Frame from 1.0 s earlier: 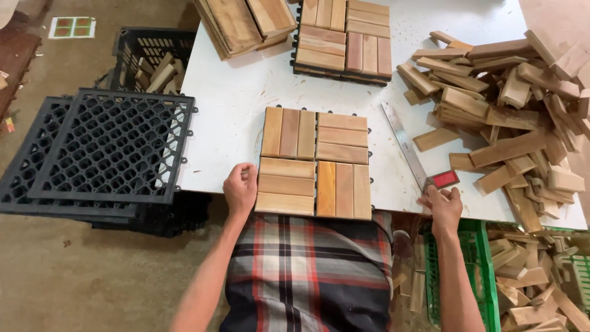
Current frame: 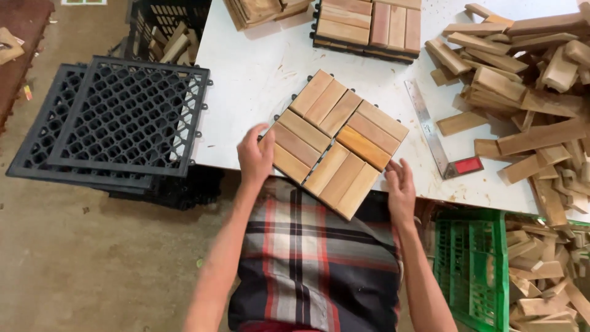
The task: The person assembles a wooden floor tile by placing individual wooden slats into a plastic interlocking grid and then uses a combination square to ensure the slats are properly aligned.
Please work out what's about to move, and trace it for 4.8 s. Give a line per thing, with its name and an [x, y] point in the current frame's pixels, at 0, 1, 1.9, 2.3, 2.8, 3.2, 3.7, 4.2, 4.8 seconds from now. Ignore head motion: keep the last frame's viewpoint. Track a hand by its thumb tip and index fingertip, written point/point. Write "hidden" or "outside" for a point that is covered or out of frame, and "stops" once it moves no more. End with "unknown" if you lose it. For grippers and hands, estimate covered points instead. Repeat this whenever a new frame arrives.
wooden slat floor tile with one orange slat: [334, 142] [335, 132] [342, 133] [342, 131] [336, 127] [333, 132] [329, 143] [332, 155] [370, 21]
left hand: [271, 129]/[269, 126] [293, 184]/[280, 168] [331, 207]/[316, 188] [307, 177]/[304, 171] [291, 152]/[275, 139] [298, 173]/[275, 147] [271, 175]/[256, 166] [274, 163]/[269, 186] [316, 30]/[313, 49]
right hand: [390, 174]/[403, 159] [380, 191]/[402, 163] [415, 125]/[420, 121] [409, 120]/[422, 110] [410, 158]/[416, 150] [381, 177]/[387, 161] [371, 192]/[383, 183] [391, 180]/[385, 184] [434, 54]/[420, 67]

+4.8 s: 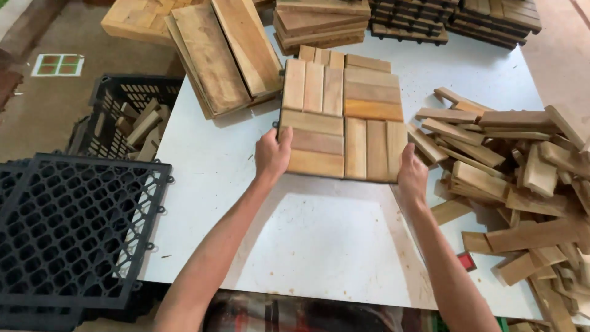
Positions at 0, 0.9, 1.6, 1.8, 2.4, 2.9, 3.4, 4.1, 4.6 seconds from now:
wooden slat floor tile with one orange slat: [343, 118] [360, 63] [363, 60] [366, 57] [367, 70] [359, 77] [353, 72] [347, 66] [385, 103]
left hand: [287, 129]/[285, 145] [297, 92]/[291, 93] [297, 97]/[290, 93] [312, 112]/[291, 97] [313, 121]/[287, 101] [309, 119]/[286, 99] [311, 119]/[285, 100] [318, 129]/[287, 102] [327, 195]/[315, 170]
right hand: [410, 150]/[397, 157] [394, 104]/[395, 106] [393, 99]/[396, 101] [403, 109]/[404, 103] [387, 129]/[401, 122] [369, 135]/[396, 126] [363, 138]/[394, 129] [367, 139]/[401, 128] [371, 142]/[402, 127]

